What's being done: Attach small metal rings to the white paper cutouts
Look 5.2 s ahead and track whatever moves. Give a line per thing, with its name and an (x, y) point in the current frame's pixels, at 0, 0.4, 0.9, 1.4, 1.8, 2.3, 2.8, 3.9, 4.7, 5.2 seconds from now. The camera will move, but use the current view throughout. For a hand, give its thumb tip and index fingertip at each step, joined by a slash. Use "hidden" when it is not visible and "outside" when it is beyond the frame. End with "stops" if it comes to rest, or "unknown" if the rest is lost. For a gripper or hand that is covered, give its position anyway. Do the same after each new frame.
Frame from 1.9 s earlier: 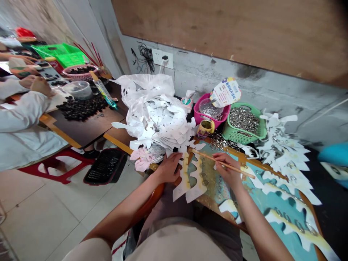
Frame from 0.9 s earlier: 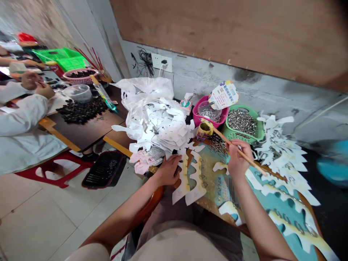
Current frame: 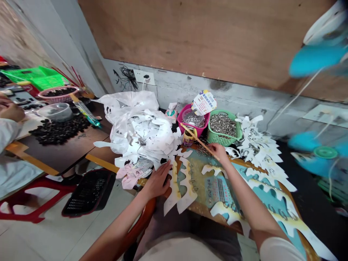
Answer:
wooden glue brush: (200, 142) (201, 143) (177, 144) (162, 163) (124, 144) (114, 137) (115, 149) (125, 170) stops
pink and grey rag: (133, 173) (133, 173) (134, 169) (130, 187) (134, 183) (115, 183) hidden (106, 162) (99, 166) (106, 170)
left hand: (167, 179)/(173, 166) (165, 178)/(170, 169) (145, 169)/(143, 164) (125, 171)/(128, 169) (134, 175)/(139, 172) (100, 176)/(103, 177) unknown
right hand: (207, 149)/(207, 147) (205, 145)/(203, 144) (195, 157)/(189, 151) (180, 178)/(174, 173) (142, 159)/(140, 161) (129, 146)/(127, 147) (132, 156)/(128, 155) (114, 148)/(113, 146) (158, 127)/(156, 126) (188, 131)/(189, 133)

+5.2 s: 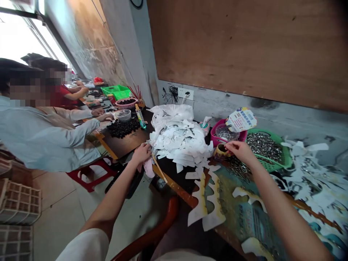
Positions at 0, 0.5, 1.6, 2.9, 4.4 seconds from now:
right hand: (226, 145)/(225, 148) (257, 169)/(253, 169) (222, 183)/(221, 183) (212, 202)/(210, 206) (209, 193)/(210, 194)

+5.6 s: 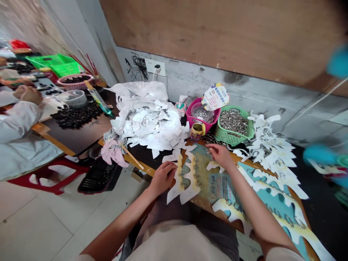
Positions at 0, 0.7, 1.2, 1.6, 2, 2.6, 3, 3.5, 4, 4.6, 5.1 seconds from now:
white paper cutout with rings: (233, 212) (233, 212) (233, 212) (233, 212) (233, 212) (233, 212) (233, 212) (269, 237) (246, 216) (243, 207) (243, 205)
left hand: (176, 169)/(180, 168) (174, 158)/(176, 155) (176, 157)/(178, 154) (182, 156)/(179, 154) (174, 155)/(176, 152) (208, 176)/(206, 170) (232, 212)/(234, 217) (221, 200)/(210, 206) (220, 202)/(219, 203) (221, 203)/(220, 192) (222, 202)/(217, 192)
right hand: (211, 149)/(206, 147) (184, 164)/(179, 164) (182, 162)/(182, 163) (183, 156)/(181, 156) (184, 158)/(183, 160) (207, 168)/(191, 160) (239, 213)/(208, 200) (248, 225)/(241, 218) (234, 203)/(230, 201) (230, 199)/(227, 196) (231, 199)/(227, 197)

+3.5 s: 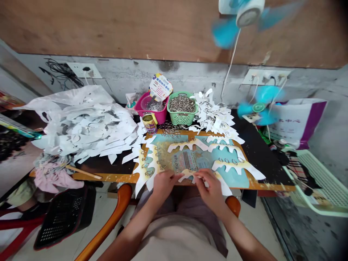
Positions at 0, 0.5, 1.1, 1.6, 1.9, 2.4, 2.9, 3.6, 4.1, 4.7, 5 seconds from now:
white paper cutout with rings: (191, 175) (189, 176) (186, 174) (185, 173) (184, 174) (183, 173) (184, 174) (184, 177) stops
left hand: (178, 172)/(172, 181) (183, 175)/(182, 176) (183, 175)/(180, 167) (183, 173)/(178, 168) (183, 174)/(178, 169) (183, 173)/(177, 169) (184, 176)/(179, 173) (180, 173)/(182, 166) (181, 174)/(182, 178) stops
right hand: (196, 179)/(192, 177) (193, 170)/(191, 170) (189, 169)/(187, 168) (189, 168)/(186, 168) (186, 169)/(183, 169) (186, 169)/(183, 169) (187, 169)/(184, 172) (183, 175)/(183, 176) (187, 173)/(185, 175) (188, 174)/(184, 174) (186, 174)/(187, 176)

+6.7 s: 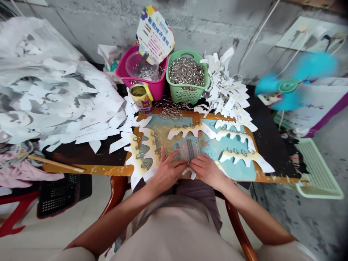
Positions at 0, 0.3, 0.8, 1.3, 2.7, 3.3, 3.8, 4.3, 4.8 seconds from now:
white paper cutout with rings: (191, 170) (192, 170) (191, 168) (192, 168) (192, 171) (193, 172) (191, 175) (197, 173) (192, 182)
left hand: (183, 168)/(187, 170) (183, 169)/(187, 169) (180, 169)/(187, 167) (185, 166)/(190, 167) (176, 178)/(187, 170) (176, 179)/(185, 171) (178, 179)/(184, 172) (171, 180)/(162, 167) (192, 170)/(186, 180)
right hand: (193, 168)/(190, 169) (197, 173)/(191, 169) (195, 175)/(190, 163) (195, 176)/(190, 166) (185, 165)/(184, 164) (183, 164)/(183, 166) (186, 165)/(183, 167) (186, 159)/(186, 155) (192, 165)/(186, 152)

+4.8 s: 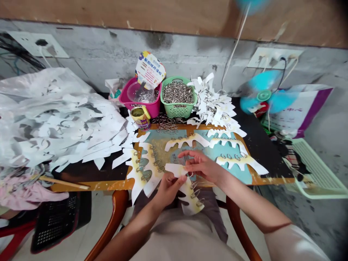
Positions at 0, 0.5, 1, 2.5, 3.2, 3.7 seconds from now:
white paper cutout with rings: (187, 186) (182, 176) (182, 173) (194, 174) (195, 172) (196, 173)
left hand: (186, 176)/(183, 187) (179, 168)/(178, 176) (174, 165)/(175, 171) (188, 173)/(192, 160) (190, 172)/(193, 175) (191, 171)/(193, 174)
right hand: (185, 170)/(180, 160) (181, 172)/(189, 176) (190, 169)/(192, 163) (193, 168)/(192, 171) (200, 172)/(194, 167) (199, 173)/(198, 174)

